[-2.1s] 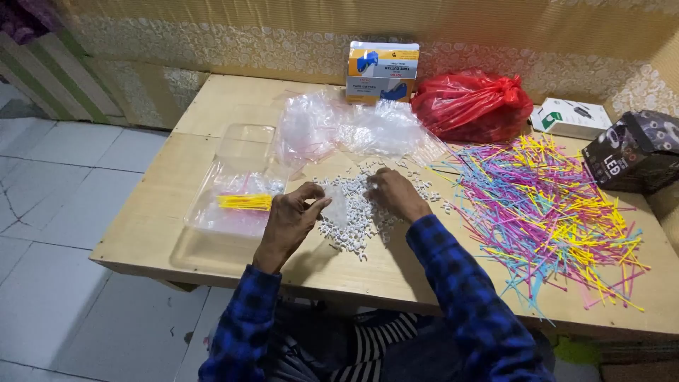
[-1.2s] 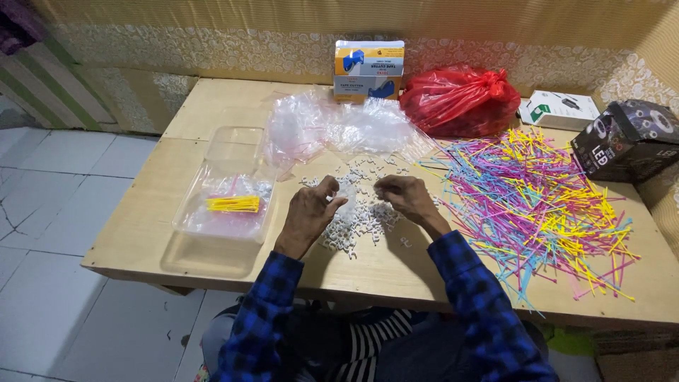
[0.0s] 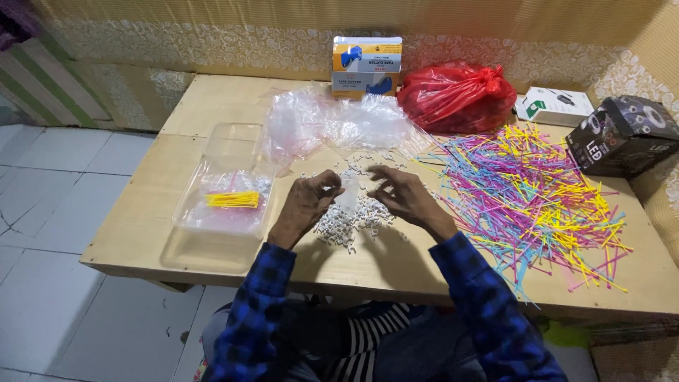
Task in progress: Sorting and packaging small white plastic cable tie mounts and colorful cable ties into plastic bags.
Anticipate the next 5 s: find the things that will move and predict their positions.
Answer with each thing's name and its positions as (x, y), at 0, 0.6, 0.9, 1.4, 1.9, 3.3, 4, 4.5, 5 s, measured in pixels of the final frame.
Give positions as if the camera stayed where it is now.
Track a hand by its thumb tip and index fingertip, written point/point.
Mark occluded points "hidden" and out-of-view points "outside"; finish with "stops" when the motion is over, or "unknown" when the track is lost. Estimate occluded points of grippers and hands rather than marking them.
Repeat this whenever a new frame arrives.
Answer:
small clear zip bag: (347, 195) (337, 198) (342, 200) (347, 199) (343, 203) (330, 195) (325, 199) (331, 201) (334, 202)
left hand: (342, 193)/(342, 189) (333, 200)/(335, 193) (338, 201)/(339, 195) (345, 199)/(342, 190) (342, 201)/(337, 191) (327, 195)/(321, 188) (319, 201)/(315, 194) (328, 202)/(323, 194) (330, 203)/(325, 195)
right hand: (367, 195)/(366, 170) (370, 217)/(365, 204) (376, 211)/(372, 204) (367, 183)/(365, 175) (349, 183)/(343, 177) (374, 182)/(371, 166) (330, 174)/(331, 169) (384, 171)/(394, 155) (378, 188)/(376, 174)

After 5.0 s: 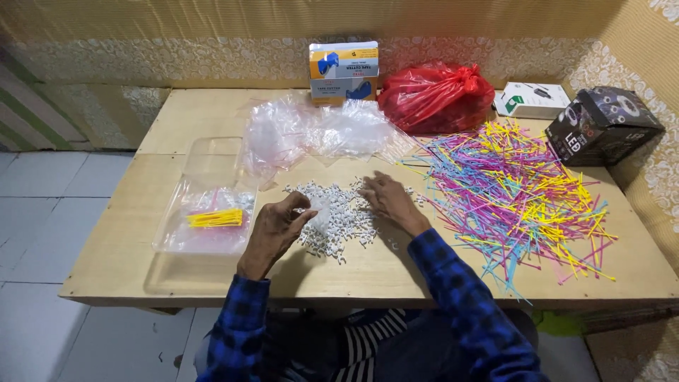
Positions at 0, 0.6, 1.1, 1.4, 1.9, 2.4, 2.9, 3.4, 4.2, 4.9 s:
small clear zip bag: (319, 214) (326, 216) (331, 214) (331, 214) (337, 209) (342, 210) (331, 208) (337, 208) (331, 207) (337, 208)
left hand: (316, 216)/(310, 208) (321, 216)/(321, 209) (327, 215)/(329, 208) (327, 216)/(326, 210) (337, 208)/(330, 199) (339, 205)/(334, 197) (331, 198)/(324, 191) (336, 206)/(329, 198) (331, 203)/(323, 197) (335, 205)/(329, 198)
right hand: (365, 194)/(362, 180) (364, 214)/(358, 210) (362, 218)/(351, 207) (363, 213)/(357, 203) (340, 193)/(335, 179) (344, 193)/(335, 187) (384, 235)/(371, 215) (361, 200)/(358, 186) (359, 220)/(350, 213) (339, 190)/(331, 184)

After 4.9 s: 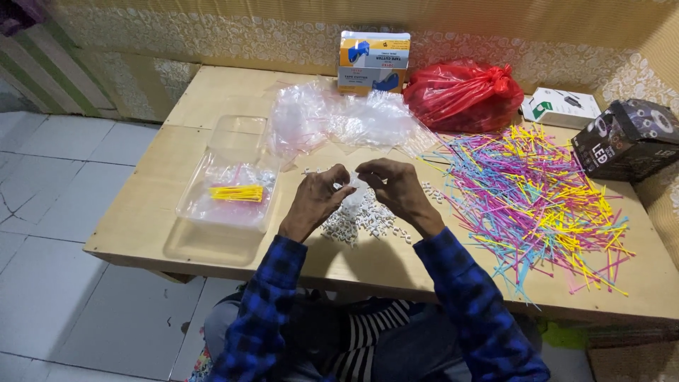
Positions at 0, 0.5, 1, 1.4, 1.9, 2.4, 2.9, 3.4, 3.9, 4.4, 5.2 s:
small clear zip bag: (356, 194) (354, 179) (358, 174) (355, 173) (361, 172) (354, 169) (353, 176) (350, 170) (351, 170) (354, 170) (308, 170)
left hand: (354, 191)/(349, 184) (356, 175)/(345, 173) (356, 186)/(351, 179) (357, 187)/(352, 180) (362, 185)/(358, 179) (355, 179)/(348, 172) (359, 184)/(352, 173) (356, 182)/(350, 174) (359, 184)/(350, 174) (351, 176)/(347, 173) (293, 166)/(288, 163)
right hand: (361, 176)/(354, 170) (356, 189)/(356, 180) (364, 174)/(360, 164) (361, 176)/(359, 168) (369, 168)/(363, 173) (359, 179)/(361, 168) (359, 184)/(362, 169) (359, 185)/(361, 169) (362, 185)/(366, 168) (361, 185)/(364, 169) (314, 167)/(318, 151)

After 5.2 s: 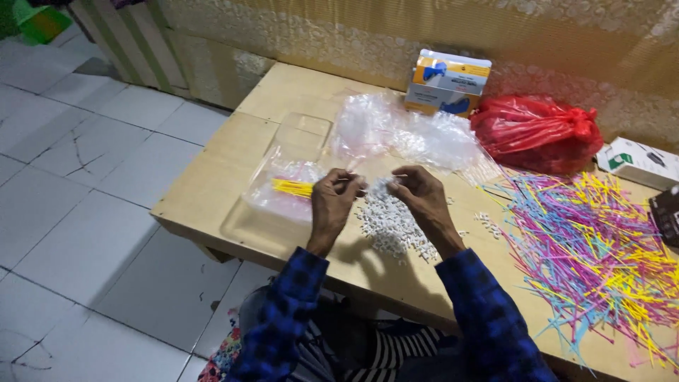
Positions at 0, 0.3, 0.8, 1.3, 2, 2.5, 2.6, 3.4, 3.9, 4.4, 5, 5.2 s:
small clear zip bag: (376, 186) (309, 171) (294, 173) (295, 170) (293, 170) (280, 170) stops
clear zip bag: hidden hidden hidden hidden hidden hidden hidden (423, 159) (439, 167) (472, 200) (463, 194) (467, 199)
left hand: (365, 179)/(360, 176) (294, 170)/(288, 171) (276, 173)/(280, 172) (272, 174)/(271, 172) (281, 169)/(260, 163) (318, 161)/(300, 143) (343, 162)/(328, 142) (406, 190)/(409, 168) (415, 183)/(404, 170) (456, 175)/(440, 183) (448, 191)/(431, 172) (450, 185)/(435, 171)
right hand: (388, 184)/(393, 169) (318, 168)/(324, 154) (307, 179)/(303, 170) (307, 182)/(305, 176) (317, 157)/(315, 162) (377, 171)/(375, 169) (393, 170)/(389, 169) (418, 184)/(423, 164) (432, 169)/(434, 169) (496, 202)/(504, 191) (493, 203)/(489, 197) (495, 204)/(497, 197)

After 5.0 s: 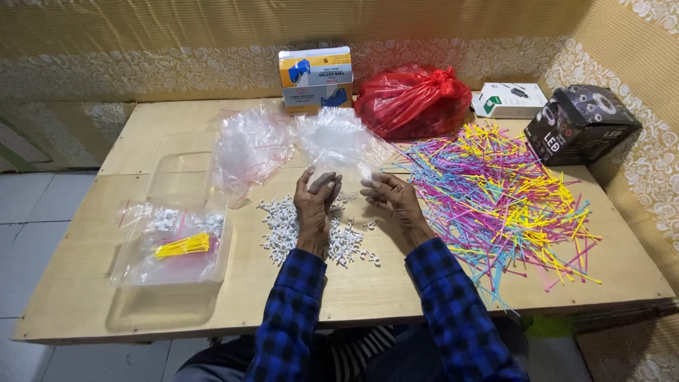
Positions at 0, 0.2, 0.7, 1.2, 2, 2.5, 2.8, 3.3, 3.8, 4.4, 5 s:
clear zip bag: (348, 180) (353, 184) (356, 182) (346, 182) (352, 189) (356, 184) (354, 182) (370, 195) (384, 203) (389, 204) (392, 205)
left hand: (333, 183)/(313, 168) (330, 177)/(315, 167) (351, 188)/(338, 172) (361, 195)/(358, 197) (341, 195)/(340, 184) (349, 192)/(348, 184) (346, 191)/(349, 189) (358, 192)/(362, 189) (371, 199)/(374, 205) (377, 206)/(380, 210) (384, 211)/(387, 216)
right hand: (373, 183)/(371, 176) (376, 182)/(379, 174) (373, 181)/(385, 174) (364, 184)/(377, 176) (370, 190)/(371, 179) (376, 181)/(372, 187) (375, 180)/(368, 187) (409, 164)/(404, 163) (445, 209)/(444, 203) (452, 235)/(455, 222) (479, 265)/(464, 248)

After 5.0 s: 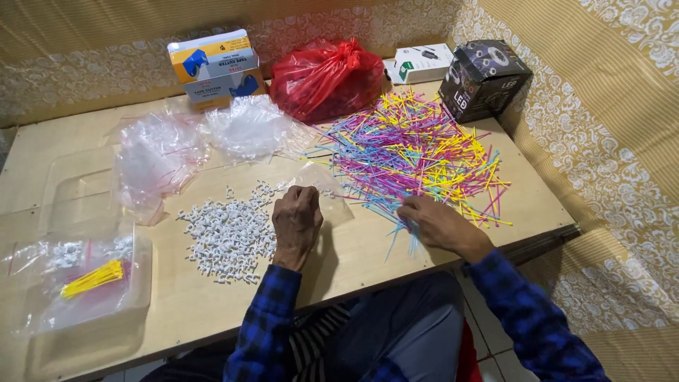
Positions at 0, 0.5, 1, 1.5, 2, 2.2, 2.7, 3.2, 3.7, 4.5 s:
clear zip bag: (320, 188) (322, 189) (289, 180) (303, 193) (308, 195) (309, 195) (304, 201) (301, 199) (299, 192) (281, 190)
blue cable tie: hidden hidden hidden hidden hidden hidden hidden (354, 169) (359, 161) (282, 182)
left hand: (312, 195)/(316, 199) (310, 195)/(314, 197) (268, 180)/(273, 188) (285, 196)/(289, 200) (289, 198)/(293, 202) (288, 198)/(292, 202) (283, 199)/(286, 204) (281, 198)/(284, 202) (283, 192)/(283, 194) (265, 189)/(267, 190)
right hand: (414, 228)/(398, 215) (397, 178)/(389, 166) (408, 168)/(401, 162) (429, 152)/(420, 142) (409, 141)/(405, 131) (381, 154)/(374, 148) (355, 172)/(355, 170) (360, 173)/(357, 167) (348, 172)/(347, 163) (297, 196)/(290, 192)

